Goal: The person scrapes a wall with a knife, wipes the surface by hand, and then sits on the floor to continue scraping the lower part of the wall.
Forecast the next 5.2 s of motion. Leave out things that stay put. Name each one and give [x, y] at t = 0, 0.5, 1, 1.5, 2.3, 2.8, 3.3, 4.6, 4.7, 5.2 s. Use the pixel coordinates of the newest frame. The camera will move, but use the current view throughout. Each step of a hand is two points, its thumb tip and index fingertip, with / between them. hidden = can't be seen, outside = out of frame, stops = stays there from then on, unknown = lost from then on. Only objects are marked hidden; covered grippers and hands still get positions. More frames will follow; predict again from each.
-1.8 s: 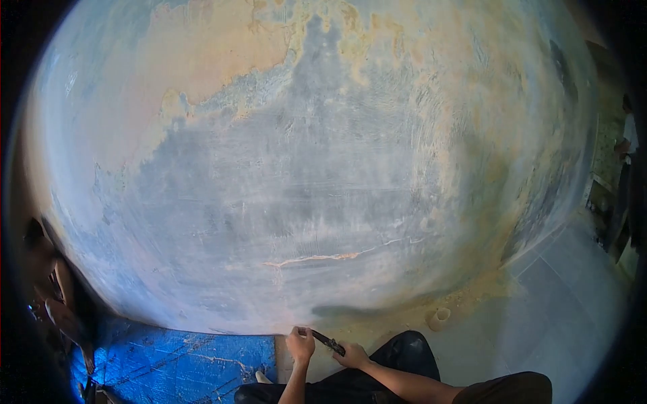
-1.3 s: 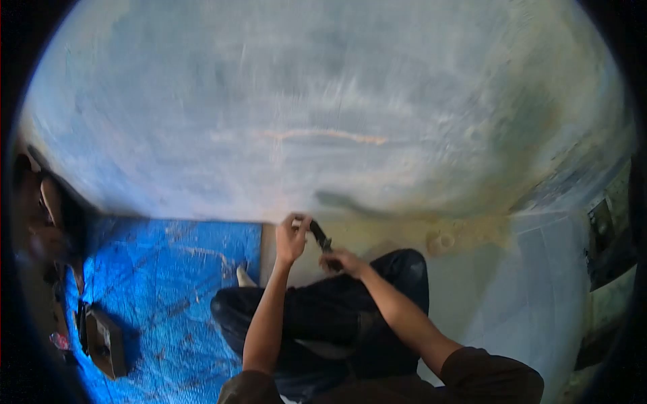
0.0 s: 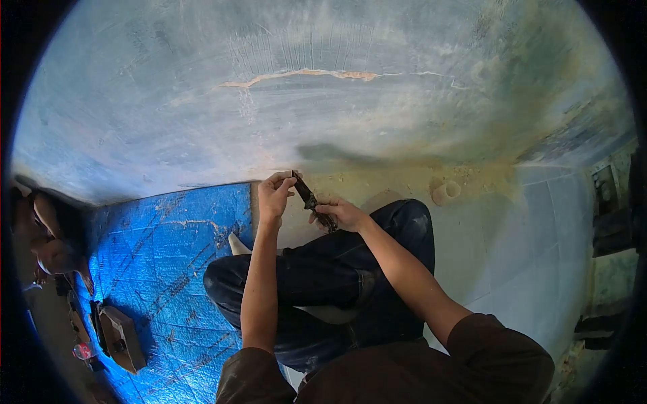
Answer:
left hand: [292, 178]/[296, 173] [291, 178]/[297, 175] [291, 177]/[297, 177] [288, 173]/[296, 172] [282, 165]/[283, 166] [292, 170]/[292, 166] [295, 177]/[299, 174] [296, 177]/[289, 172] stops

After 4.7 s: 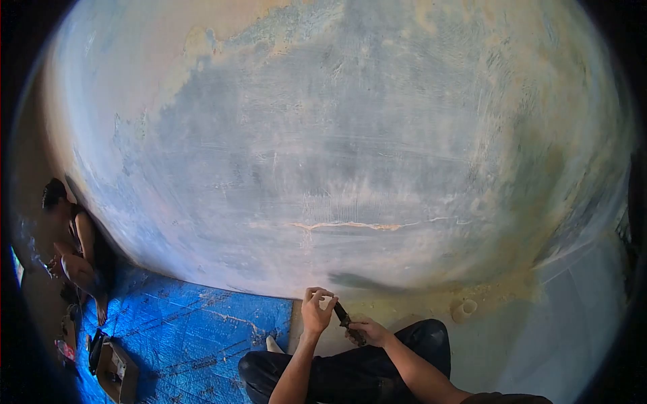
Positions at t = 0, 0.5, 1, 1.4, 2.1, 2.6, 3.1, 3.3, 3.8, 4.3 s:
black folding knife: [347, 322] [347, 323] [347, 319] [346, 319] [345, 319] [348, 320] [407, 192] [428, 73] outside [378, 1]
left hand: [336, 298]/[331, 294] [335, 299]/[330, 295] [337, 300]/[331, 293] [337, 299]/[332, 298] [331, 296]/[328, 298] [338, 297]/[336, 296] [325, 291]/[322, 283] [333, 248]/[320, 232] [380, 42]/outside [370, 45]/outside
right hand: [350, 325]/[346, 328] [350, 324]/[347, 329] [351, 322]/[347, 325] [351, 321]/[346, 323] [351, 320]/[345, 324] [355, 317]/[343, 327] [406, 205]/[415, 208] [437, 89]/[450, 93] [396, 10]/[412, 3] [393, 12]/[405, 7]

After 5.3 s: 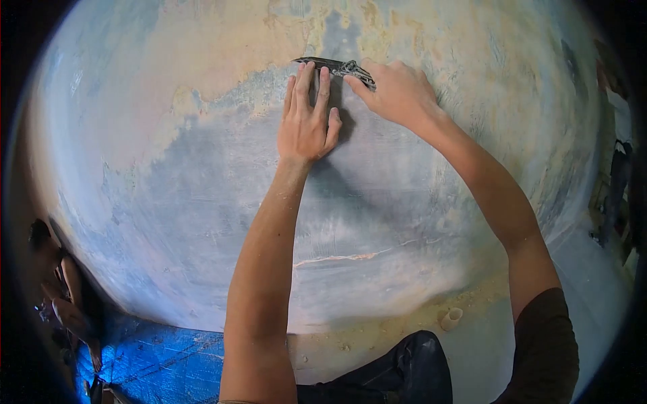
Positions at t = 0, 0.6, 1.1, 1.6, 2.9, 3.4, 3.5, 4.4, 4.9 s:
black folding knife: [339, 68] [333, 71] [337, 74] [337, 67] [340, 52] [348, 66] [348, 66] [342, 47] [341, 41]
left hand: [334, 110]/[324, 67] [335, 112]/[322, 69] [343, 118]/[326, 71] [346, 111]/[324, 63] [344, 99]/[328, 53] [346, 107]/[335, 62] [345, 107]/[335, 62] [338, 95]/[328, 47] [339, 90]/[329, 42]
right hand: [350, 79]/[368, 77] [345, 85]/[371, 87] [348, 88]/[371, 91] [350, 81]/[373, 82] [351, 66]/[372, 65] [357, 78]/[377, 74] [357, 78]/[376, 75] [351, 61]/[373, 60] [350, 53]/[372, 54]

